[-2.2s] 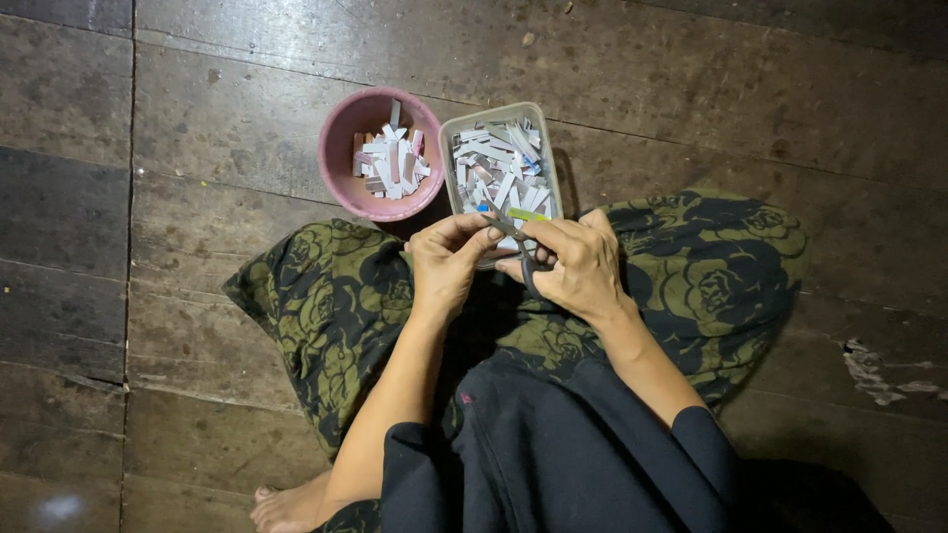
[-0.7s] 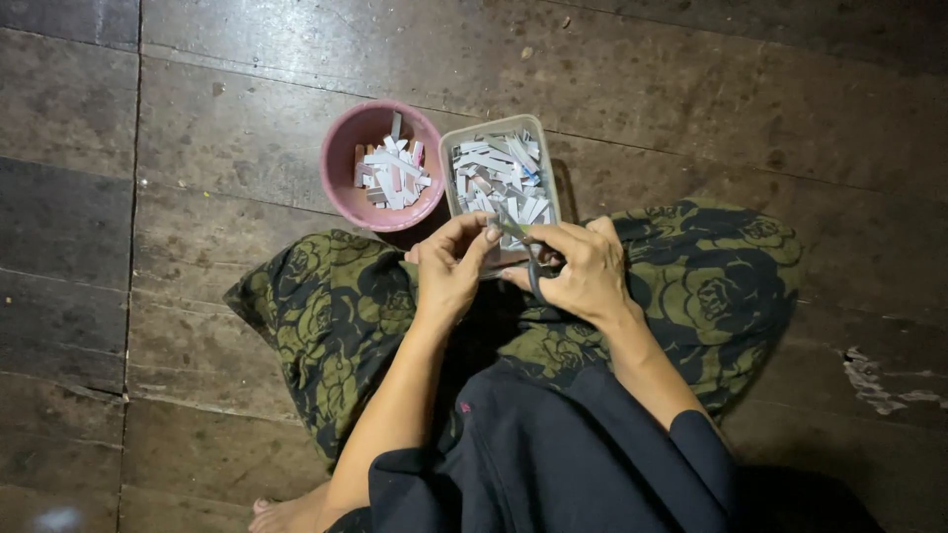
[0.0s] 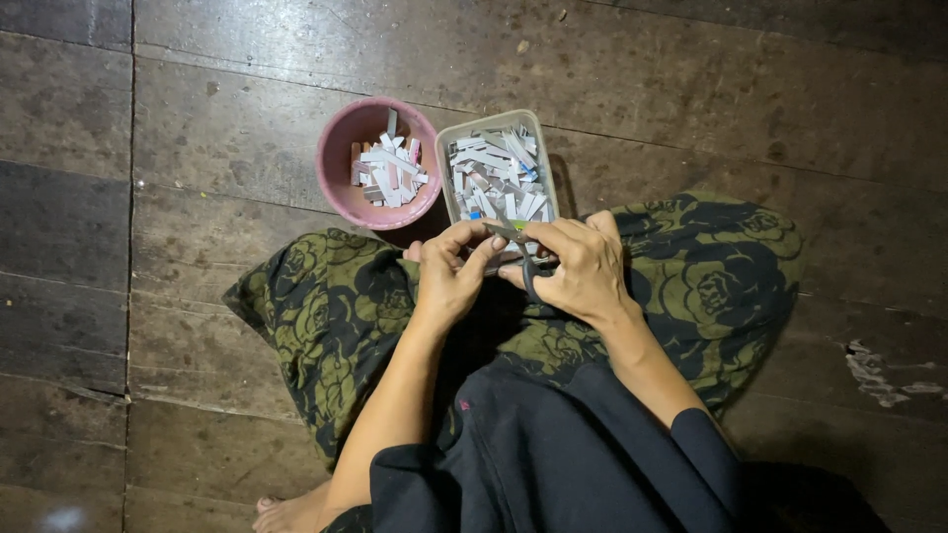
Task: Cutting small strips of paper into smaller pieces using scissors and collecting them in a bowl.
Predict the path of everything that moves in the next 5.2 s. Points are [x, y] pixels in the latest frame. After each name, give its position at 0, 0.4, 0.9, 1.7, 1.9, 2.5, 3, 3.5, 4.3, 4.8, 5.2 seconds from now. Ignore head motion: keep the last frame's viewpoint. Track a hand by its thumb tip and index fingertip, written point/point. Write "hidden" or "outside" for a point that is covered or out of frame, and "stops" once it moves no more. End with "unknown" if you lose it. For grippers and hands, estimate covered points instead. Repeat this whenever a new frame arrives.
left hand: [503, 243]/[502, 237] [501, 243]/[501, 241] [501, 242]/[499, 240] [496, 240]/[489, 205] [493, 244]/[482, 203] [489, 249]/[481, 212] [473, 225]/[456, 218] [496, 237]/[480, 207] [495, 241]/[472, 220] [497, 235]/[469, 211] [496, 244]/[480, 212]

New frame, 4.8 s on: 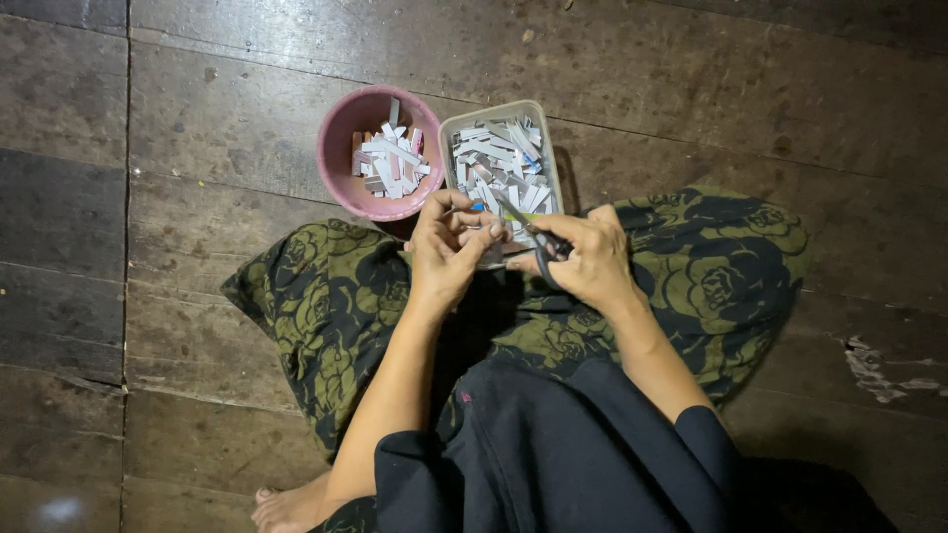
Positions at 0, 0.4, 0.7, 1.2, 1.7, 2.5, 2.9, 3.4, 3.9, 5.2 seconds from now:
black-handled scissors: [535, 237] [525, 242] [525, 243] [525, 245] [524, 245] [560, 200] [559, 213] [551, 209] [549, 223] [534, 242]
small paper strip: hidden hidden hidden hidden hidden hidden hidden hidden [500, 202] [504, 230]
left hand: [499, 227]/[471, 202] [498, 236]/[482, 203] [489, 239]/[473, 209] [488, 239]/[469, 214] [491, 240]/[466, 217] [507, 200]/[510, 194] [490, 215]/[484, 201] [493, 221]/[482, 196] [489, 232]/[498, 191] [509, 236]/[492, 205]
right hand: [520, 261]/[532, 230] [507, 268]/[529, 238] [505, 269]/[528, 239] [507, 265]/[530, 239] [510, 266]/[526, 239] [538, 228]/[560, 199] [528, 226]/[554, 196] [536, 223]/[554, 191] [534, 245]/[549, 205] [515, 267]/[535, 234]

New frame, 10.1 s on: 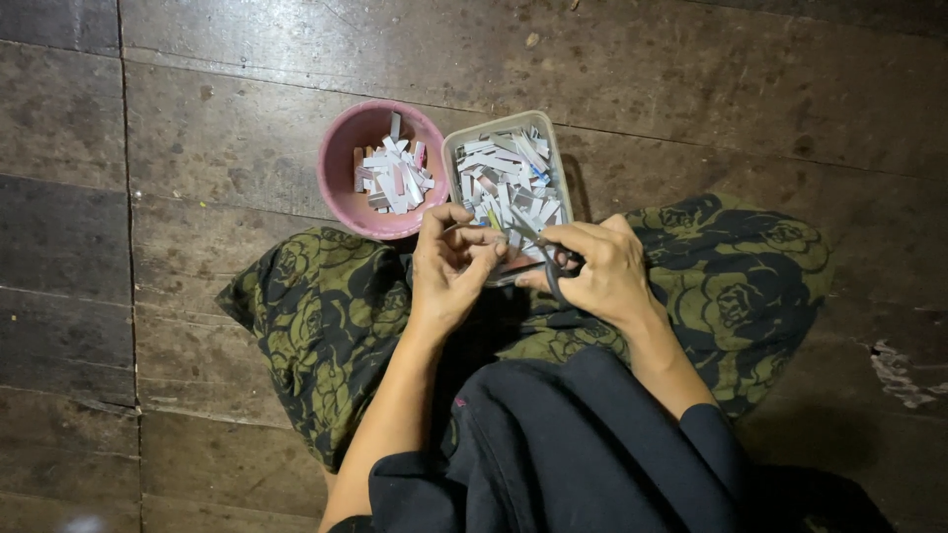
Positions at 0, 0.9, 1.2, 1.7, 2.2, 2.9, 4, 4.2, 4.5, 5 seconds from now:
black-handled scissors: [544, 249] [535, 259] [534, 260] [587, 226] [577, 225] [539, 241] [528, 248] [528, 247] [539, 246] [533, 256]
small paper strip: [496, 243] [494, 251] [493, 253] [422, 188] hidden hidden hidden hidden hidden hidden
left hand: [500, 248]/[469, 217] [494, 254]/[478, 224] [497, 254]/[476, 228] [437, 204]/[428, 178] [510, 228]/[503, 221] [503, 236]/[486, 218] [507, 246]/[483, 219] [507, 244]/[479, 218] [505, 239]/[491, 227] [505, 249]/[488, 222]
right hand: [520, 276]/[543, 244] [514, 281]/[537, 250] [515, 280]/[537, 253] [550, 239]/[576, 213] [546, 241]/[575, 210] [509, 258]/[521, 235] [505, 271]/[527, 242] [506, 270]/[530, 245] [516, 271]/[535, 239] [523, 284]/[538, 251]

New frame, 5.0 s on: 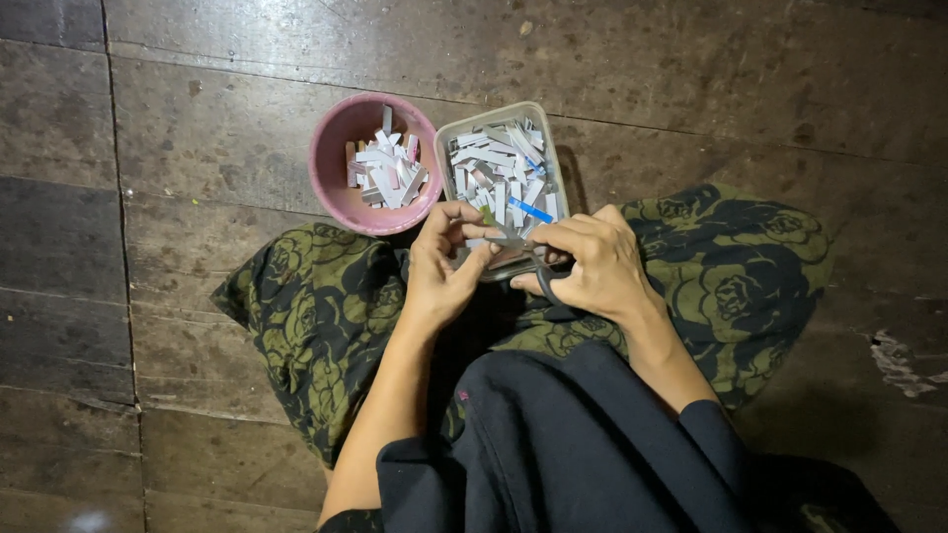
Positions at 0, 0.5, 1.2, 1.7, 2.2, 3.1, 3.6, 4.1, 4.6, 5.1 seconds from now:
black-handled scissors: [529, 250] [529, 252] [539, 249] [535, 248] [528, 247] [542, 242] [533, 248] [532, 250] [530, 251] [556, 237]
small paper strip: [487, 243] [488, 246] [486, 228] [476, 223] [492, 237] [494, 236] [485, 241] [488, 245] [486, 245] [445, 216]
left hand: [500, 244]/[483, 216] [499, 247]/[481, 221] [476, 233]/[462, 217] [475, 230]/[466, 211] [498, 244]/[476, 212] [497, 240]/[485, 225] [496, 245]/[479, 215] [493, 254]/[482, 219] [490, 256]/[478, 219] [454, 217]/[445, 199]
right hand: [519, 279]/[534, 245] [518, 278]/[533, 247] [520, 280]/[530, 254] [511, 276]/[530, 241] [516, 268]/[525, 235] [520, 268]/[537, 235] [513, 279]/[531, 242] [517, 276]/[530, 247] [518, 271]/[526, 245] [527, 255]/[544, 229]

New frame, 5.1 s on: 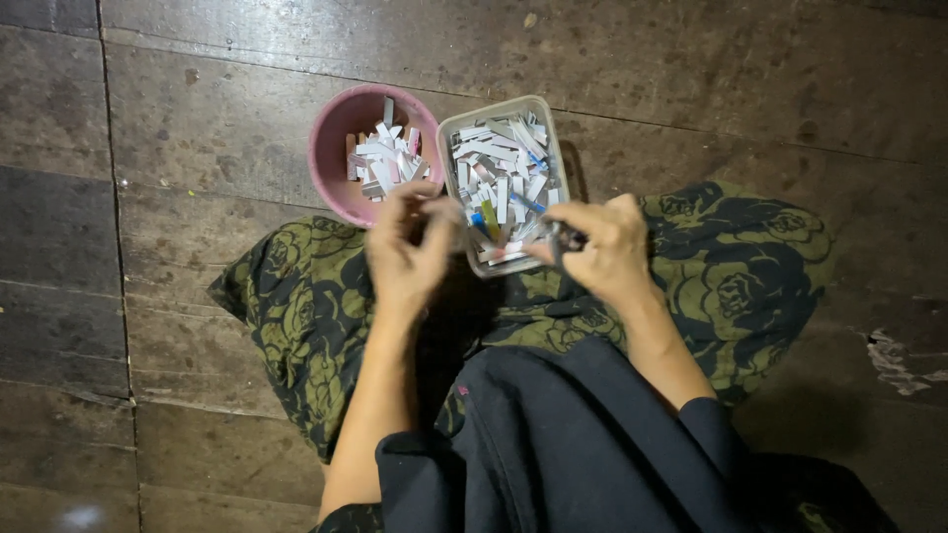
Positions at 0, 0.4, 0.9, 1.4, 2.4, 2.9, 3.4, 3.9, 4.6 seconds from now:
black-handled scissors: [554, 230] [568, 215] [569, 218] [535, 233] [533, 234] [532, 234] [547, 229] [535, 241] [535, 243]
left hand: [452, 208]/[442, 191] [508, 205]/[497, 183] [500, 212]/[500, 209] [513, 229]/[505, 201] [509, 234]/[504, 212] [510, 236]/[503, 214] [504, 229]/[500, 203] [498, 236]/[490, 190] [493, 242]/[487, 200]
right hand: [525, 248]/[542, 222] [542, 236]/[561, 208] [540, 240]/[562, 212] [515, 259]/[539, 225] [517, 256]/[534, 232] [530, 251]/[532, 227] [527, 257]/[541, 228] [518, 268]/[537, 236] [518, 267]/[536, 239]

